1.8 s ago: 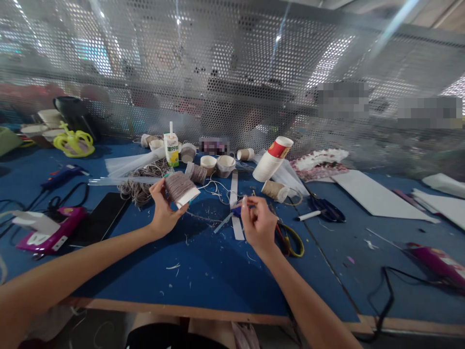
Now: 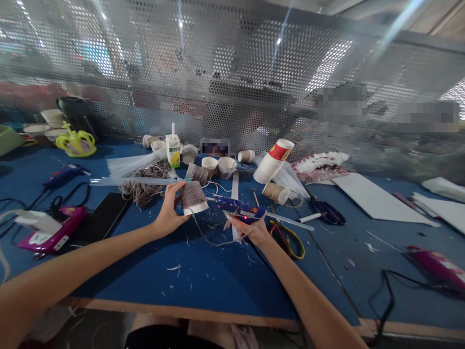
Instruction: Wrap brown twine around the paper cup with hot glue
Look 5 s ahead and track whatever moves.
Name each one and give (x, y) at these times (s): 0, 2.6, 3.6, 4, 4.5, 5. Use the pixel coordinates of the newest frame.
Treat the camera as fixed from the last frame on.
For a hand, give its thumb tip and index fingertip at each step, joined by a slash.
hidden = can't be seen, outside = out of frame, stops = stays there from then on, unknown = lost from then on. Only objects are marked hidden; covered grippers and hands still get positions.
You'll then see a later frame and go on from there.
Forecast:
blue hot glue gun with orange trigger: (238, 208) hidden (242, 220) (238, 223) stops
left hand: (193, 210)/(186, 184) (194, 214)/(181, 185) (196, 215)/(179, 186) (196, 218)/(181, 182) (197, 220)/(183, 186) (194, 222)/(180, 185)

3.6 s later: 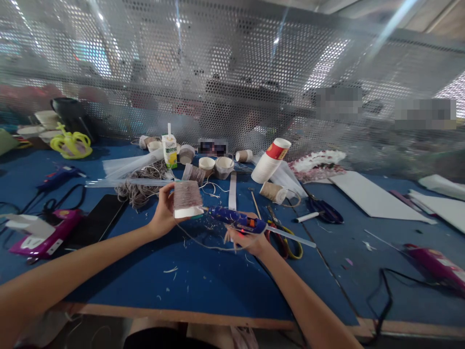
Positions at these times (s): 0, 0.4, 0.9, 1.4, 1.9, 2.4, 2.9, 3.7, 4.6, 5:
blue hot glue gun with orange trigger: (238, 220) (235, 223) (236, 224) (238, 224) (236, 223) (235, 219) (244, 207) (236, 205) stops
left hand: (192, 216)/(175, 187) (193, 219)/(177, 183) (193, 221)/(179, 186) (190, 223)/(176, 185) (187, 224)/(174, 185) (185, 219)/(171, 184) (192, 213)/(178, 185) (187, 212)/(188, 182) (192, 213)/(190, 184) (192, 215)/(190, 186)
right hand: (226, 229)/(230, 234) (224, 229)/(228, 234) (226, 232)/(230, 237) (228, 231)/(234, 236) (229, 231)/(239, 235) (229, 226)/(235, 229) (242, 212)/(251, 204) (229, 229)/(216, 225) (226, 229)/(220, 235) (234, 223)/(229, 227)

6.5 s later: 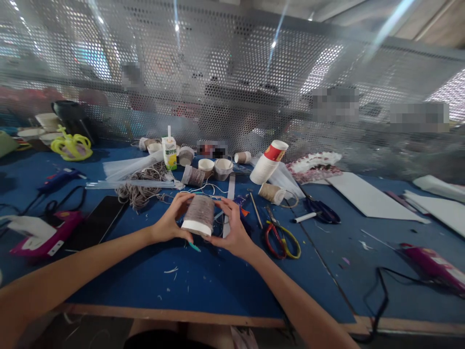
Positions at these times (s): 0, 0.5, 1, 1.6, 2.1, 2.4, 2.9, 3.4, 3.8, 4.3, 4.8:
twine-wrapped paper cup: (199, 215) (203, 216) (196, 212) (195, 209) (194, 209) stops
left hand: (192, 244)/(194, 193) (198, 232)/(198, 195) (194, 224)/(193, 193) (193, 222)/(190, 193) (192, 223)/(189, 192) (192, 222)/(189, 192) (193, 222)/(190, 192) (192, 224)/(189, 193) (191, 226)/(187, 193) (191, 226)/(188, 193) (190, 220)/(187, 191)
right hand: (205, 236)/(219, 198) (210, 236)/(217, 200) (225, 239)/(224, 235) (222, 230)/(214, 232) (245, 206)/(238, 219) (247, 204)/(243, 210) (215, 227)/(207, 237) (233, 208)/(227, 226) (238, 202)/(233, 220) (235, 209)/(230, 228) (242, 210)/(230, 216)

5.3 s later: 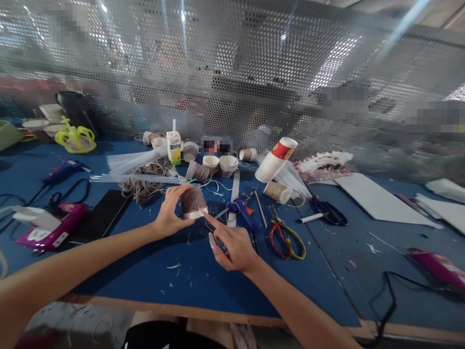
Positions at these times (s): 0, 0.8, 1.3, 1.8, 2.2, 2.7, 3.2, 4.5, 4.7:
twine-wrapped paper cup: (193, 203) (194, 203) (195, 203) (196, 201) (203, 213) (209, 215) (203, 205) (200, 203) (206, 213)
left hand: (194, 212)/(191, 186) (195, 213)/(192, 187) (195, 214)/(194, 187) (195, 213)/(192, 185) (194, 229)/(196, 192) (197, 227)/(200, 190) (196, 220)/(195, 184) (194, 219)/(193, 186) (194, 233)/(197, 193)
right hand: (214, 241)/(217, 246) (213, 243)/(215, 247) (214, 240)/(210, 239) (226, 239)/(224, 240) (208, 232)/(225, 190) (214, 229)/(224, 195) (224, 246)/(215, 234) (248, 204)/(252, 199) (209, 240)/(227, 196)

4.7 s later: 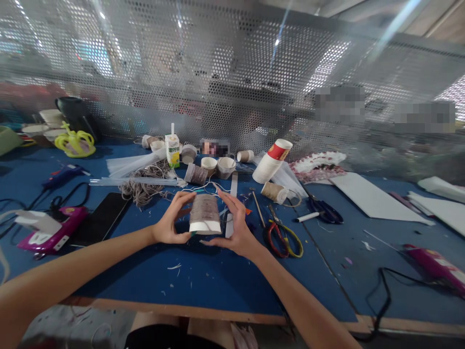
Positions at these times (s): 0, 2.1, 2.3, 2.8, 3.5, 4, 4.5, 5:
twine-wrapped paper cup: (205, 213) (188, 192) (195, 201) (194, 201) (194, 203) stops
blue hot glue gun with orange trigger: (241, 207) hidden (262, 197) (253, 197) (246, 199) (217, 230) (215, 233) (215, 233)
left hand: (193, 234)/(196, 195) (187, 201)/(179, 178) (193, 211)/(190, 187) (193, 210)/(187, 183) (190, 214)/(191, 189) (193, 213)/(194, 189) (198, 217)/(198, 192) (197, 217)/(199, 192)

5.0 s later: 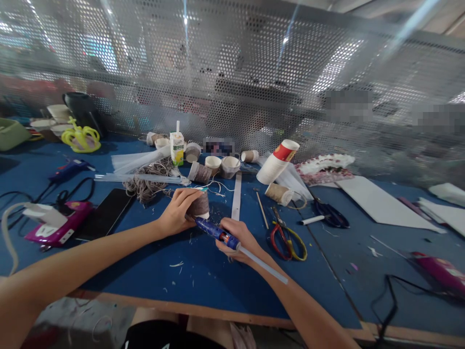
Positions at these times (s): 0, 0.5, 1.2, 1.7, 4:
left hand: (200, 216)/(203, 191) (199, 215)/(202, 191) (199, 211)/(196, 188) (197, 209)/(195, 186) (198, 211)/(194, 184)

